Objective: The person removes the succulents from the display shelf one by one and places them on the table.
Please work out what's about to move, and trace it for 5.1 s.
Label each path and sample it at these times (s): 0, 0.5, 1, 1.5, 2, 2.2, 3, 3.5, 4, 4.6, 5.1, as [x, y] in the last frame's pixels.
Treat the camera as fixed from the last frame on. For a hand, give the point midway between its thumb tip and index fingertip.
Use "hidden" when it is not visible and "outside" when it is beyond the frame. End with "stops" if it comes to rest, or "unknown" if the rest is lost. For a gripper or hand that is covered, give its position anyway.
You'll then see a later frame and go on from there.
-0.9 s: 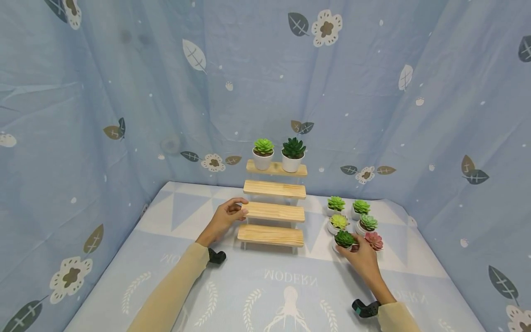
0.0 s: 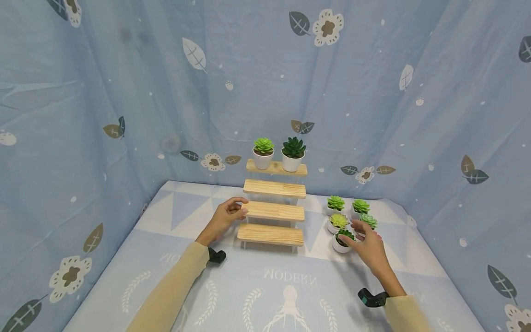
large dark green succulent in white pot: [293, 156] [293, 156] [293, 156] [293, 156] [293, 156] [293, 156] [293, 155] [293, 155] [294, 157] [298, 159] [307, 167]
right hand: [344, 228] [342, 206] [323, 184] [306, 171] [298, 162] [296, 158] [295, 153] [290, 154] [291, 157] [297, 159] [308, 165]

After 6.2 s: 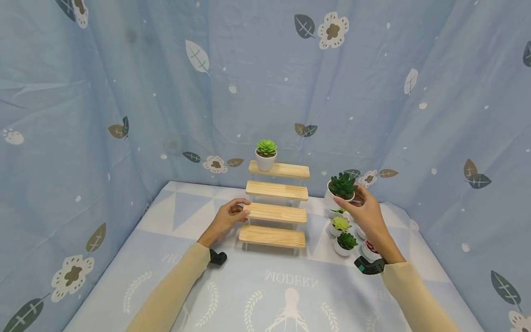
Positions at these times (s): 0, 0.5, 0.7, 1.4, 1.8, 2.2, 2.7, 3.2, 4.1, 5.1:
large dark green succulent in white pot: [339, 191] [351, 202] [354, 207] [362, 224] [368, 236] [373, 246] [379, 259] [384, 266] [385, 271] [384, 270]
right hand: [344, 190] [356, 201] [360, 206] [366, 224] [374, 236] [380, 246] [387, 258] [392, 265] [391, 271] [405, 249]

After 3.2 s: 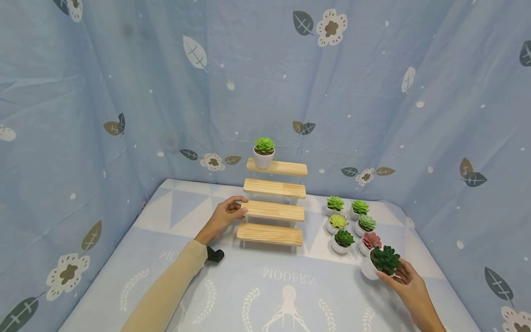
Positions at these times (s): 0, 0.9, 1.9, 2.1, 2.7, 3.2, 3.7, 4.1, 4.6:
right hand: [388, 262] [387, 268] [401, 247] [402, 237] [379, 209] [353, 193] [330, 180] [312, 175] [297, 170]

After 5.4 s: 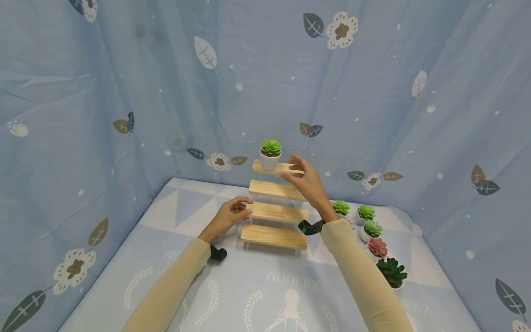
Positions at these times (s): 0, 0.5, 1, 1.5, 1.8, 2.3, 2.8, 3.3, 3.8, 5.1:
bright green succulent in white pot: [270, 155] [270, 155] [271, 154] [270, 153] [270, 153] [271, 154] [276, 155] [286, 159] [294, 165] [315, 186]
right hand: [283, 163] [280, 159] [275, 155] [270, 152] [267, 151] [268, 152] [274, 152] [284, 157] [292, 163] [315, 184]

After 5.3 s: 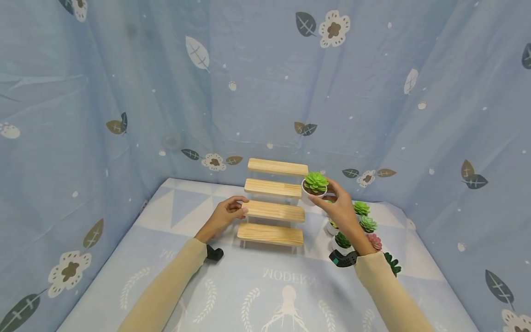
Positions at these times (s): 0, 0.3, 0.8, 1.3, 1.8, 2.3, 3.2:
bright green succulent in white pot: [314, 188] [321, 195] [330, 208] [340, 223] [345, 237] [348, 248] [345, 259]
right hand: [313, 186] [320, 192] [330, 206] [341, 220] [345, 234] [348, 244] [344, 258]

